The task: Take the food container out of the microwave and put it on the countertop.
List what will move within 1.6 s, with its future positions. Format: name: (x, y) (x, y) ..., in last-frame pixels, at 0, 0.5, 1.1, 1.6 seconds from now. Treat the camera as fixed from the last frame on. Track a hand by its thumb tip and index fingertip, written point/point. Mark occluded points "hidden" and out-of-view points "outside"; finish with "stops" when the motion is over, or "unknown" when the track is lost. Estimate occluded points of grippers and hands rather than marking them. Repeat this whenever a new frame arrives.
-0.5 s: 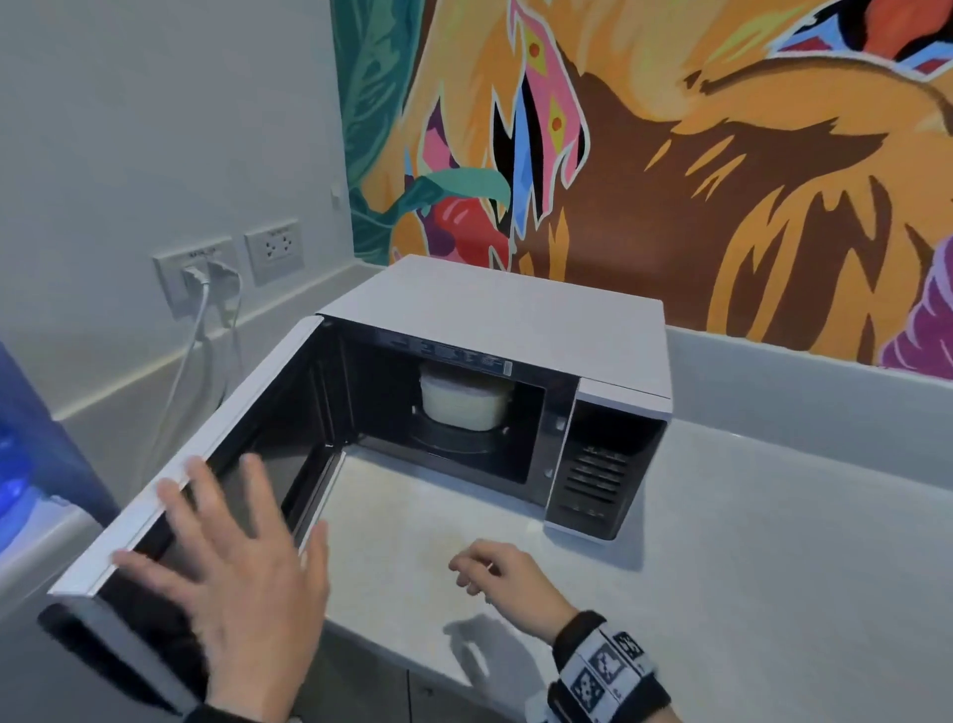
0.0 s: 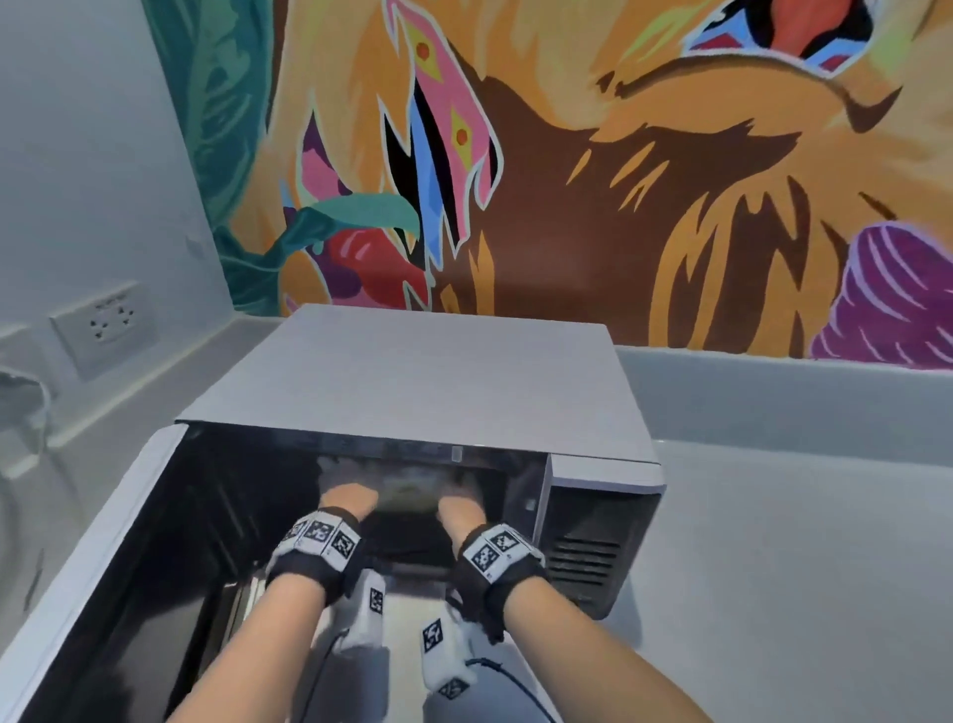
clear plastic food container: (405, 489) (395, 496) outside (872, 697)
right hand: (456, 504)/(455, 500) (452, 500)/(444, 510) outside/(677, 704) (919, 706)/(903, 664)

